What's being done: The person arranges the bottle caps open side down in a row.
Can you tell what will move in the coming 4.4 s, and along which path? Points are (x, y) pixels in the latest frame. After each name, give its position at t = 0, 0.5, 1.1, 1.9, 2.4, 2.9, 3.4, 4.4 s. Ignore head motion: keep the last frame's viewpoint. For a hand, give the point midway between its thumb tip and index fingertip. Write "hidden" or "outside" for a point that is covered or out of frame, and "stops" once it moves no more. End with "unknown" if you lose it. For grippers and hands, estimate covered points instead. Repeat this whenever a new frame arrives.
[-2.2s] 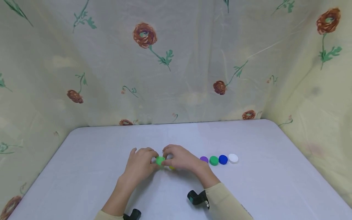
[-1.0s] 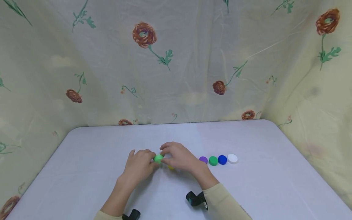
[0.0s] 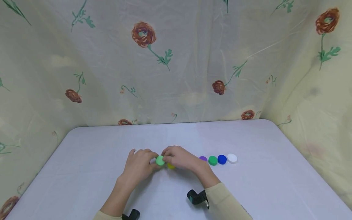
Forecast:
left hand: (164, 159) (165, 159) (165, 158) (164, 162) (162, 161) (157, 159) (151, 160) (153, 163)
right hand: (168, 156) (167, 160) (166, 159) (167, 161) (166, 161) (163, 161) (157, 160) (155, 162)

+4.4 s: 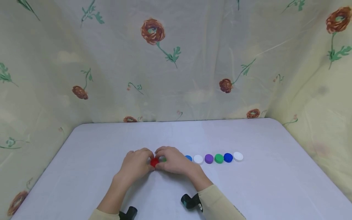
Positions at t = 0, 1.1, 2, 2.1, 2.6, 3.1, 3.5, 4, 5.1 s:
red bottle cap: (155, 162) (153, 158) (156, 159) (156, 159) (158, 157) (157, 158) (161, 166) (165, 171) (164, 170)
right hand: (161, 159) (162, 155) (164, 156) (165, 156) (165, 152) (166, 153) (164, 156) (164, 157) (169, 166)

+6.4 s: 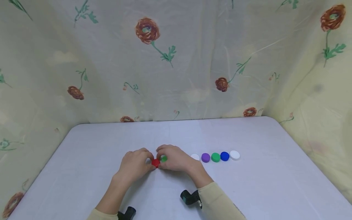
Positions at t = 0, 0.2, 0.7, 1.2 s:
right hand: (164, 159) (163, 159) (163, 157) (170, 147)

